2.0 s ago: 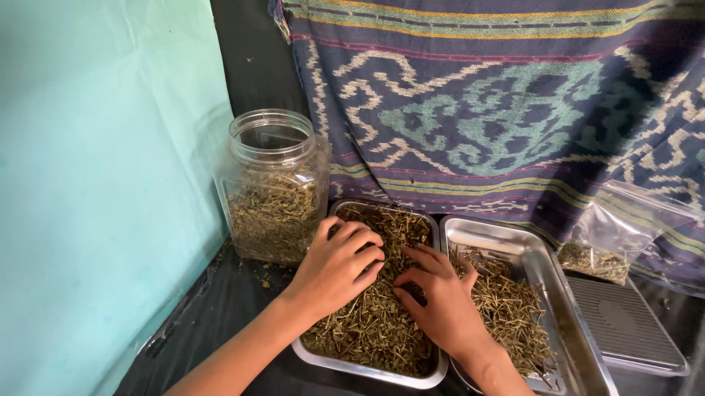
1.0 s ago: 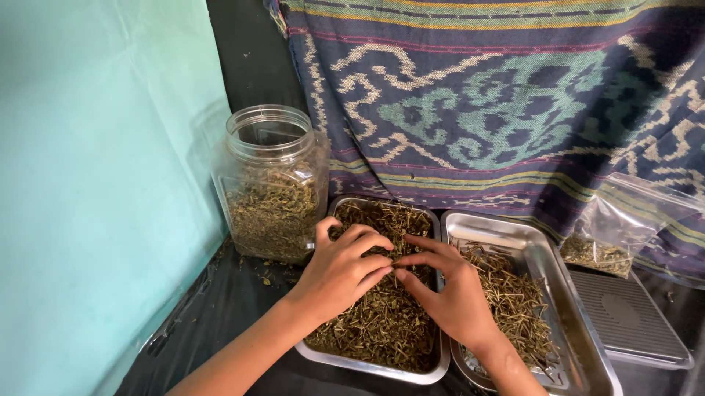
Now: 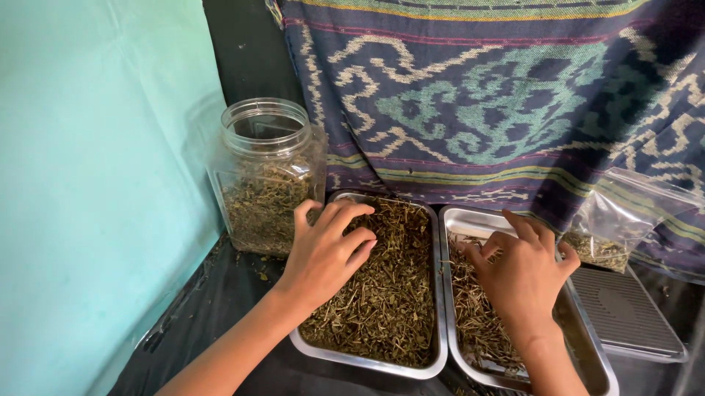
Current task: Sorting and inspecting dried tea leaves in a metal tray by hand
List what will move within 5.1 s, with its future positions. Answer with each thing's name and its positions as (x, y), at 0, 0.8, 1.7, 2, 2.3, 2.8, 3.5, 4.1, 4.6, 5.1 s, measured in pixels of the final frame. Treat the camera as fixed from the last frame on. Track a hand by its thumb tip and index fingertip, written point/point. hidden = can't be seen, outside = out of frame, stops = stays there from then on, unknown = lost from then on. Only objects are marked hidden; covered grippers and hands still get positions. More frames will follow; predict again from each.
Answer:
dried tea stem: hidden (393, 283) (397, 268) (401, 268) (426, 255) (456, 245) (451, 249) hidden hidden hidden
left hand: (372, 240)/(370, 239) (378, 251)/(376, 252) (389, 270)/(386, 265) (390, 270)/(388, 263) (385, 261)/(383, 259) (375, 254)/(371, 258) (372, 261)/(371, 262) (270, 110)/(274, 113) (367, 238)/(347, 241) (372, 301)/(376, 300)
right hand: (461, 245)/(481, 259) (394, 288)/(396, 284) (404, 271)/(401, 262) (407, 270)/(407, 263) (432, 259)/(429, 253) (464, 251)/(479, 263) (453, 253)/(459, 256) (452, 255)/(452, 250) (449, 257)/(451, 250) (448, 259)/(450, 255)

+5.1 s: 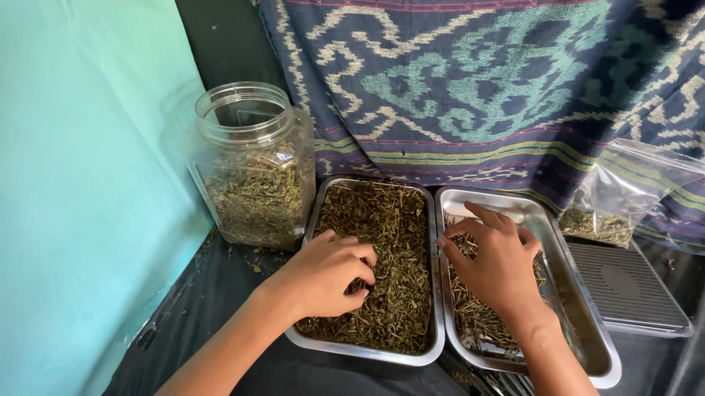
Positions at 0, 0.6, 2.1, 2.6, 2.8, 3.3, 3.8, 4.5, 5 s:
pinch of dried tea leaves: hidden hidden hidden (389, 251) (392, 252) (393, 249) (374, 223) (243, 108) hidden
left hand: (365, 290)/(370, 288) (394, 320)/(413, 264) (365, 238)/(360, 241) (385, 256)/(381, 236) (387, 258)/(386, 243) (393, 266)/(386, 245) (375, 228)/(370, 220) (235, 112)/(241, 121) (373, 233)/(374, 228)
right hand: (442, 243)/(445, 239) (442, 243)/(444, 238) (388, 276)/(384, 255) (399, 258)/(394, 248) (398, 259)/(394, 250) (399, 254)/(393, 246) (400, 263)/(395, 254) stops

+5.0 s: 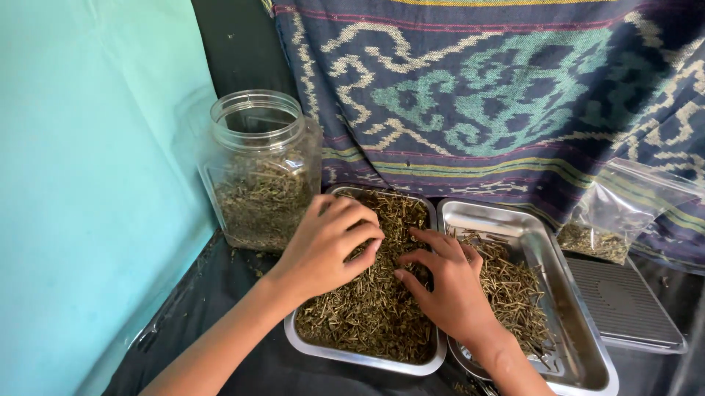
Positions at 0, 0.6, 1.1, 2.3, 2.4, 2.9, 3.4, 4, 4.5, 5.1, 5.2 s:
left hand: (378, 241)/(379, 237) (378, 257)/(377, 251) (363, 283)/(346, 276) (376, 267)/(371, 262) (381, 271)/(375, 265) (389, 272)/(381, 264) (394, 278)/(385, 260) (366, 247)/(367, 244) (370, 248)/(370, 247) (392, 275)/(381, 265) (390, 275)/(382, 268)
right hand: (399, 274)/(399, 264) (401, 274)/(400, 266) (405, 266)/(400, 259) (433, 250)/(432, 238) (401, 269)/(400, 253) (396, 278)/(395, 266) (400, 270)/(399, 265) (396, 278)/(390, 260) (390, 287)/(386, 278) (391, 281)/(386, 270) (391, 284)/(386, 270)

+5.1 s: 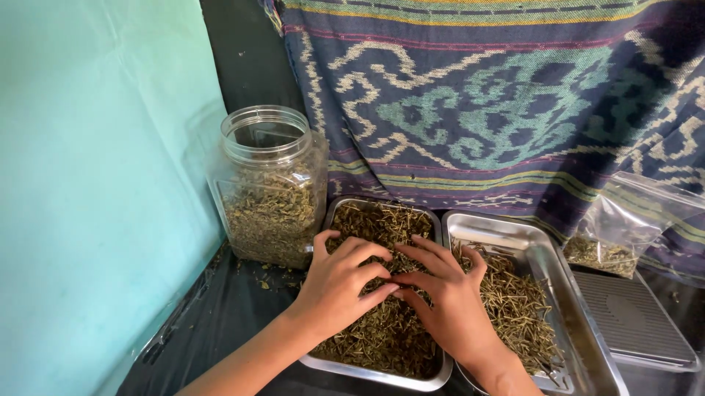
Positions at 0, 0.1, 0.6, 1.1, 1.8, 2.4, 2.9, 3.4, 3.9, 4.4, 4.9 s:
left hand: (397, 287)/(385, 277) (395, 287)/(387, 280) (389, 274)/(383, 271) (386, 268)/(382, 263) (394, 280)/(394, 278) (370, 254)/(372, 254) (377, 265)/(377, 262) (383, 275)/(382, 272) (396, 286)/(395, 271) (393, 283)/(385, 278) (393, 286)/(384, 279)
right hand: (396, 294)/(391, 282) (396, 296)/(391, 283) (407, 283)/(402, 271) (437, 272)/(434, 263) (403, 287)/(398, 272) (502, 269)/(499, 272) (400, 302)/(387, 277) (400, 296)/(395, 289) (400, 283)/(395, 269) stops

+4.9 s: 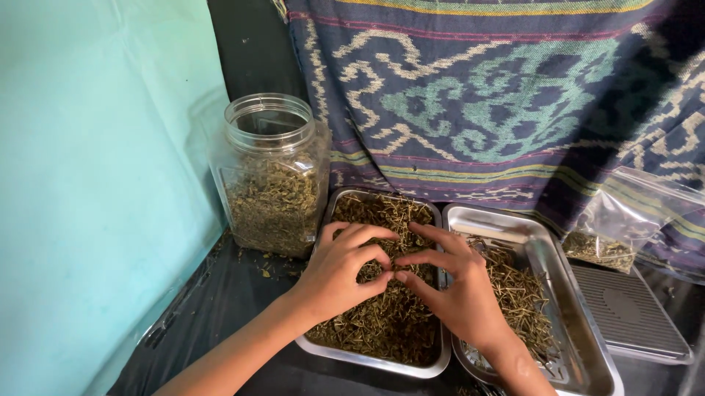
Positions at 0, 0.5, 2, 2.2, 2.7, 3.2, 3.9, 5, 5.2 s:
dried tea stem: (393, 268) (427, 255) hidden hidden hidden hidden hidden hidden hidden
left hand: (393, 276)/(385, 269) (386, 271)/(380, 265) (376, 257)/(375, 257) (374, 255)/(374, 254) (375, 250)/(370, 252) (379, 267)/(381, 261) (382, 267)/(382, 263) (378, 260)/(376, 256) (377, 261)/(377, 255)
right hand: (398, 275)/(395, 262) (431, 261)/(431, 253) (416, 279)/(417, 275) (425, 275)/(420, 270) (456, 268)/(455, 263) (414, 295)/(417, 292) (412, 298)/(412, 292) (397, 313)/(387, 300) (393, 310)/(390, 302)

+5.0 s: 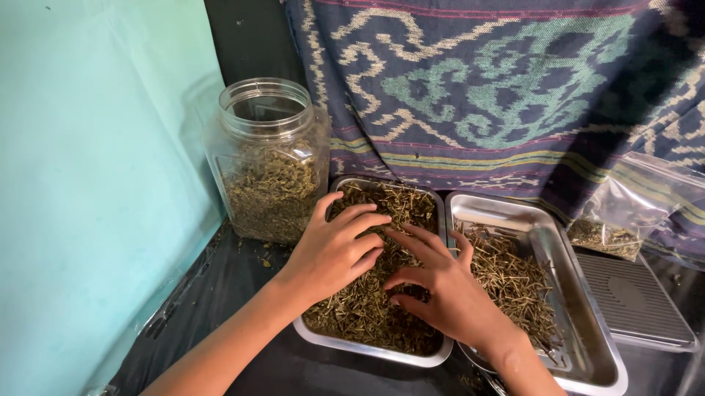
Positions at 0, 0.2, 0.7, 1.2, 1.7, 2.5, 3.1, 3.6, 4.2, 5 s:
left hand: (379, 251)/(377, 246) (379, 251)/(379, 245) (378, 251)/(378, 247) (378, 251)/(380, 246) (378, 252)/(378, 247) (378, 250)/(378, 248) (377, 248)/(377, 247) (378, 250)/(377, 250) (393, 268)/(399, 245) (398, 262)/(394, 263)
right hand: (399, 304)/(389, 291) (394, 301)/(392, 292) (412, 276)/(411, 273) (391, 295)/(391, 272) (404, 277)/(403, 272) (413, 273)/(414, 268) (493, 255)/(491, 249) (420, 271)/(419, 263) (402, 274)/(402, 262) (401, 273)/(403, 263)

